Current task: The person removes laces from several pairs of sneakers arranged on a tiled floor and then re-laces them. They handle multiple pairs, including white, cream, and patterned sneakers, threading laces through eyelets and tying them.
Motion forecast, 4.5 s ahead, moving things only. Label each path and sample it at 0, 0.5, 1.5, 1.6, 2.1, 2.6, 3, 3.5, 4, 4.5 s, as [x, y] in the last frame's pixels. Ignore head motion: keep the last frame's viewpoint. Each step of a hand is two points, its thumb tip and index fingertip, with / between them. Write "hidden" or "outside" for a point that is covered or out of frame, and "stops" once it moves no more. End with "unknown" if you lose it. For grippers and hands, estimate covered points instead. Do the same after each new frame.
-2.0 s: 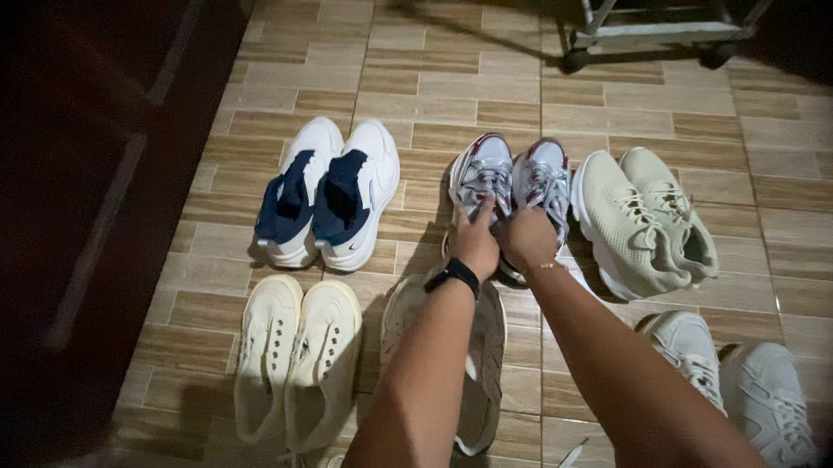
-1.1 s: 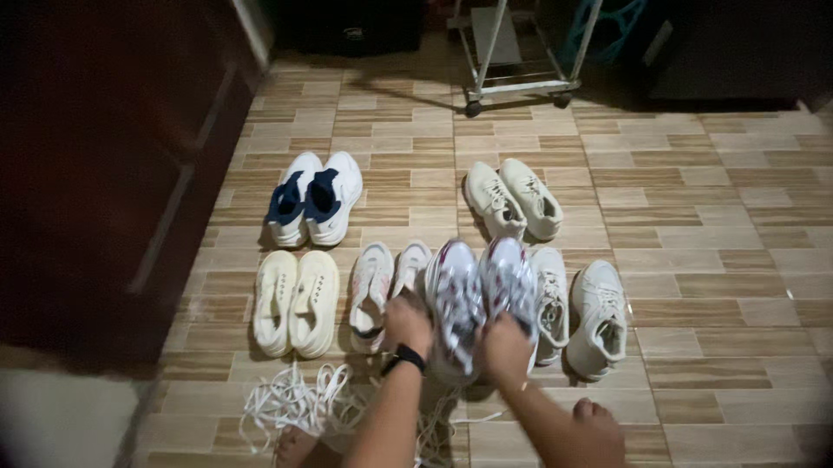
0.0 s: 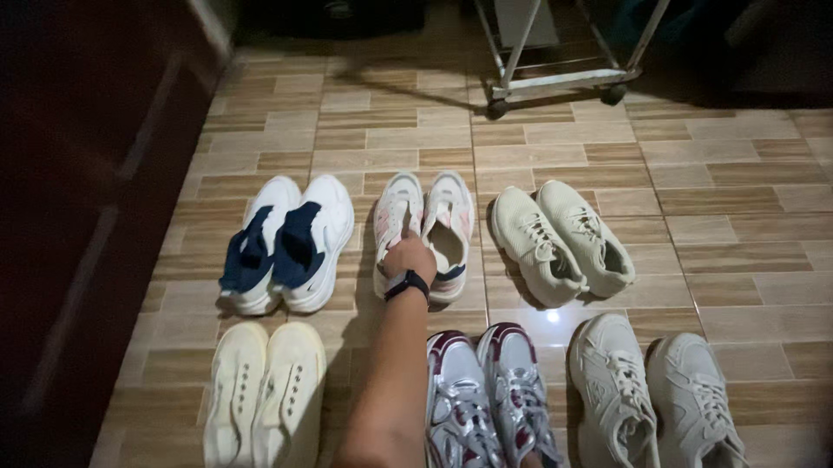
silver and maroon sneaker: [458, 403] [421, 407] outside [413, 460] [424, 432] stops
silver and maroon sneaker: [518, 396] [482, 383] [487, 422] [491, 418] [494, 415] [497, 411] [495, 428] [496, 416] [494, 419] [491, 424]
gray shoelace: [522, 403] [486, 376] [490, 401] [494, 396] [501, 398] [495, 378] [498, 388] [492, 384] [529, 370] [500, 394]
gray shoelace: [466, 409] [428, 395] [412, 413] [417, 399] [417, 387] stops
left hand: [424, 247]/[413, 238] [419, 257]/[404, 244] [471, 460]/[470, 440] [472, 452]/[471, 425] [472, 425]/[470, 402] [470, 429]/[470, 392] [482, 373]/[477, 376] [481, 433]/[477, 396] [473, 431]/[468, 402] [487, 421]/[473, 412]
right hand: [496, 452]/[494, 436] [458, 442]/[465, 438] [512, 460]/[513, 440] [506, 454]/[505, 447] [518, 391]/[519, 386] [501, 395]/[495, 404] [497, 405]/[498, 397] [495, 370]/[501, 400] [597, 320]/[596, 311] [498, 421]/[496, 410]

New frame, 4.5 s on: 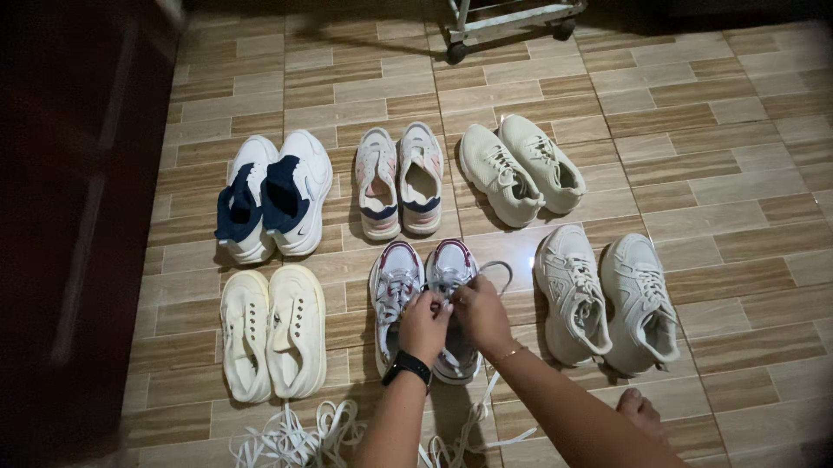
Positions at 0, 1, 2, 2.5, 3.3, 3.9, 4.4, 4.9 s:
gray shoelace: [458, 286] [456, 285] [457, 278] [463, 278] [452, 284] [451, 275] stops
left hand: [449, 307]/[439, 302] [427, 283]/[423, 279] [443, 297]/[438, 288] [440, 289]/[436, 283] [404, 293]/[390, 283] [444, 278]/[443, 278] [439, 282]/[445, 275] [440, 287]/[442, 276]
right hand: [457, 305]/[456, 298] [478, 321]/[478, 306] [470, 268]/[466, 278] [491, 271]/[504, 264] [468, 331]/[481, 314] [455, 278]/[458, 276] [452, 284]/[452, 276] [449, 271]/[469, 282]

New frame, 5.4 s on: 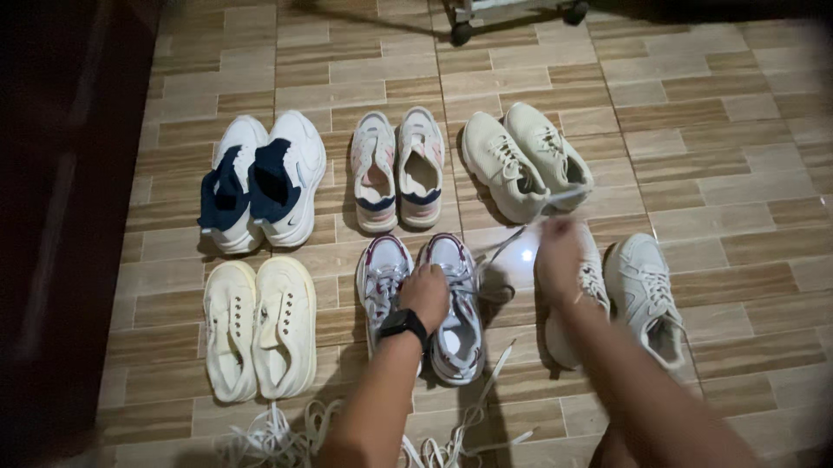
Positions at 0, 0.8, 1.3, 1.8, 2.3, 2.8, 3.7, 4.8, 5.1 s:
gray shoelace: [488, 260] [458, 280] [454, 273] [457, 267] [484, 256] [487, 252] [466, 272] [442, 271] [444, 277]
left hand: [435, 283]/[437, 275] [341, 216]/[342, 226] [448, 266]/[444, 267] [446, 272]/[444, 268] [439, 278]/[439, 273] [443, 275]/[442, 272] [426, 263]/[426, 257] [435, 281]/[423, 272] [444, 291]/[435, 270]
right hand: [545, 217]/[551, 221] [471, 319]/[486, 309] [461, 278]/[460, 272] [458, 271]/[463, 271] [518, 221]/[512, 234] [518, 235]/[517, 224] [466, 307]/[472, 288] [447, 283]/[442, 258] [448, 286]/[451, 278]

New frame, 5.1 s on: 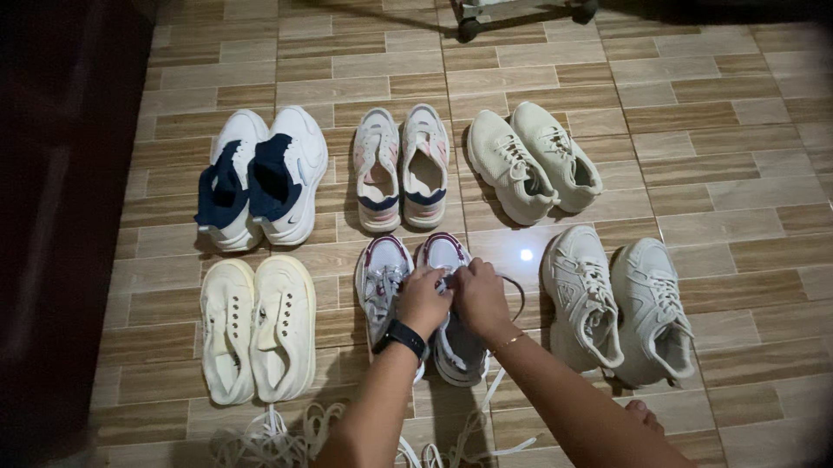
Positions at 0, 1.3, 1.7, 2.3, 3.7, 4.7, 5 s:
gray shoelace: [450, 277] [451, 268] [464, 219] [450, 86] [497, 375] stops
gray shoelace: [383, 287] [383, 287] [383, 287] [383, 287] [383, 287] [408, 287] [404, 283]
left hand: [450, 291]/[441, 270] [449, 318]/[431, 282] [448, 317]/[426, 281] [492, 228]/[461, 201] [454, 340]/[462, 331] [392, 321]/[402, 316] [376, 318]/[388, 303]
right hand: [455, 286]/[458, 278] [447, 248]/[446, 259] [472, 169]/[473, 163] unknown

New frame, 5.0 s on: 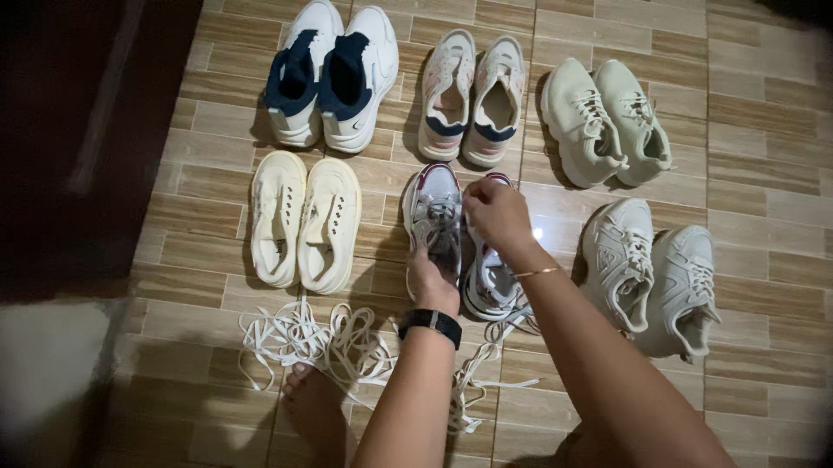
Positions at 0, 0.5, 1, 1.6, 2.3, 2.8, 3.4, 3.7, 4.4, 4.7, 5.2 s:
left hand: [422, 237]/[434, 226] [415, 245]/[429, 238] [417, 245]/[414, 241] [418, 246]/[411, 245] [422, 244]/[411, 244] [417, 245]/[419, 235] [422, 247]/[420, 234] [438, 245]/[421, 232] [451, 227]/[446, 223] [453, 221]/[448, 222] [428, 176]/[412, 159]
right hand: [466, 197]/[468, 199] [438, 214]/[440, 213] [472, 188]/[466, 195] [458, 214]/[466, 213] [467, 190]/[467, 193] [455, 232]/[461, 225] [448, 230]/[453, 226] [459, 225]/[468, 223] [463, 222]/[462, 224] [498, 206]/[499, 202] [447, 250]/[453, 233]

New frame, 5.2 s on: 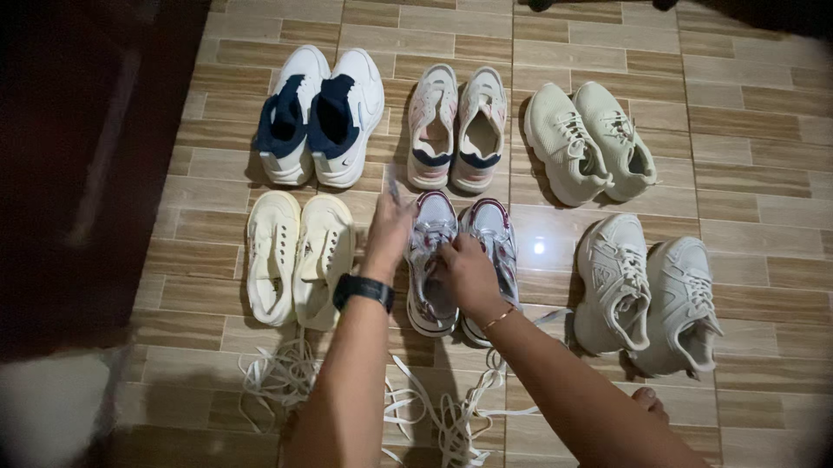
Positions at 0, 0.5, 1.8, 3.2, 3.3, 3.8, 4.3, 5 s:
gray shoelace: [423, 234] [433, 239] [423, 258] [435, 247] [432, 246] [420, 240] [425, 238] [418, 237]
left hand: [414, 203]/[398, 188] [427, 270]/[434, 250] [344, 235]/[325, 225] [410, 276]/[397, 260] [415, 276]/[399, 243] [415, 280]/[412, 250] [418, 274]/[415, 249] [421, 282]/[408, 251]
right hand: [437, 273]/[442, 256] [445, 260]/[447, 257] [502, 232]/[528, 213] [532, 173]/[548, 170] [509, 220]/[516, 203] [433, 273]/[424, 248] [440, 251]/[436, 237] [433, 256]/[427, 249]

